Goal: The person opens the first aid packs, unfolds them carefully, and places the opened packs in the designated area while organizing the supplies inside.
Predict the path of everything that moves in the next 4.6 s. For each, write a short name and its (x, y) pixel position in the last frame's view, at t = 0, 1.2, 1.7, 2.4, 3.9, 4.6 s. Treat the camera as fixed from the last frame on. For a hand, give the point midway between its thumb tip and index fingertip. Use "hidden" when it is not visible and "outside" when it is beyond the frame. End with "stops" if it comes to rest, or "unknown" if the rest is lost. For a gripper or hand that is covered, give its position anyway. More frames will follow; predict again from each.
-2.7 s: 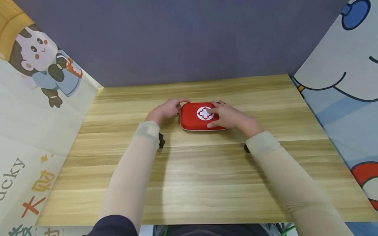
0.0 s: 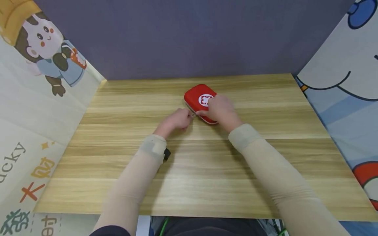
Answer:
red first aid case: (205, 104) (212, 109) (212, 107) (213, 105) (214, 113) (214, 114)
left hand: (193, 121) (193, 120) (194, 126) (200, 131) (189, 132) (196, 140)
right hand: (206, 113) (208, 121) (206, 118) (202, 114) (206, 120) (207, 121)

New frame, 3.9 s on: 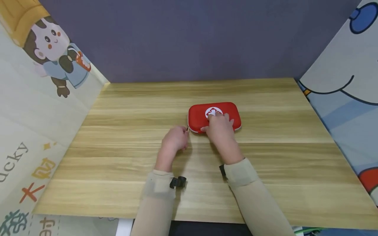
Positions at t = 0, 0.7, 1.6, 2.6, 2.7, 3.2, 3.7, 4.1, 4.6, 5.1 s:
red first aid case: (214, 117) (215, 118) (213, 115) (212, 115) (212, 115) (213, 115) (211, 111) (211, 112) (207, 113) (211, 113)
left hand: (190, 136) (196, 144) (192, 120) (193, 115) (189, 113) (193, 117) (206, 121) (199, 118) (185, 124) (182, 124)
right hand: (207, 124) (207, 125) (210, 125) (215, 124) (216, 124) (224, 121) (214, 121) (213, 118) (224, 109) (248, 107)

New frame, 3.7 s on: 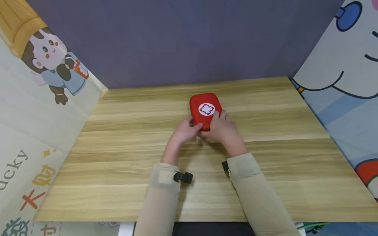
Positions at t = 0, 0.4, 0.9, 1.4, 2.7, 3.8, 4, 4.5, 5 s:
blue plastic tweezers: hidden hidden (203, 112) (203, 112) (202, 113) hidden hidden (220, 127) (237, 96)
left hand: (202, 122) (195, 119) (182, 126) stops
right hand: (210, 121) (209, 119) (219, 109) (242, 106) (208, 104) (208, 115) (209, 118) (222, 123) (240, 97)

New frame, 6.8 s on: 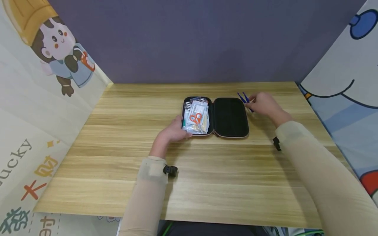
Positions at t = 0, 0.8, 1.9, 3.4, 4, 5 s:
blue plastic tweezers: (246, 101) (223, 116) stops
white and teal sachet: (198, 113) (198, 113) (198, 113) (207, 102) (241, 112) (229, 125)
right hand: (249, 103) (228, 111) unknown

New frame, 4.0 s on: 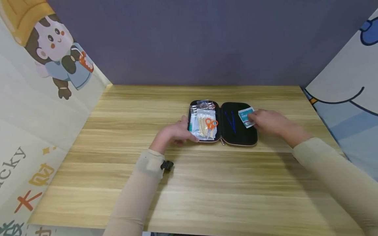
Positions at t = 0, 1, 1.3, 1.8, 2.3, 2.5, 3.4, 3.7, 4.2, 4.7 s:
white and teal sachet: (247, 117) (235, 130) stops
strip of brown iodine swabs: (203, 107) (203, 107) (203, 107) (203, 107) (203, 107) (205, 107) (218, 94) (246, 103) (258, 110) (254, 110)
right hand: (256, 121) (245, 133) (245, 132) (236, 112) (212, 105) (211, 107) (228, 91) (254, 96) (267, 104) (265, 103)

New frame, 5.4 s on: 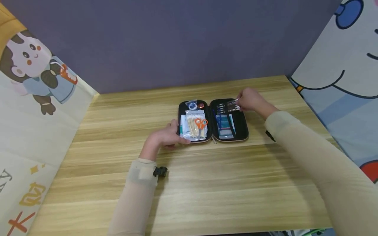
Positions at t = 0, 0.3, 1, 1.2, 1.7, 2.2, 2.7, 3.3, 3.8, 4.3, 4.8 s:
clear bag of cotton swabs: (196, 124) (196, 124) (196, 124) (196, 124) (196, 124) (196, 124) (196, 124) (195, 121) (194, 116) (194, 115) (200, 95)
right hand: (239, 102) (234, 103) (234, 108) (234, 108) (222, 97) (199, 112) (200, 115) (197, 107) (195, 101) (195, 99) (210, 78)

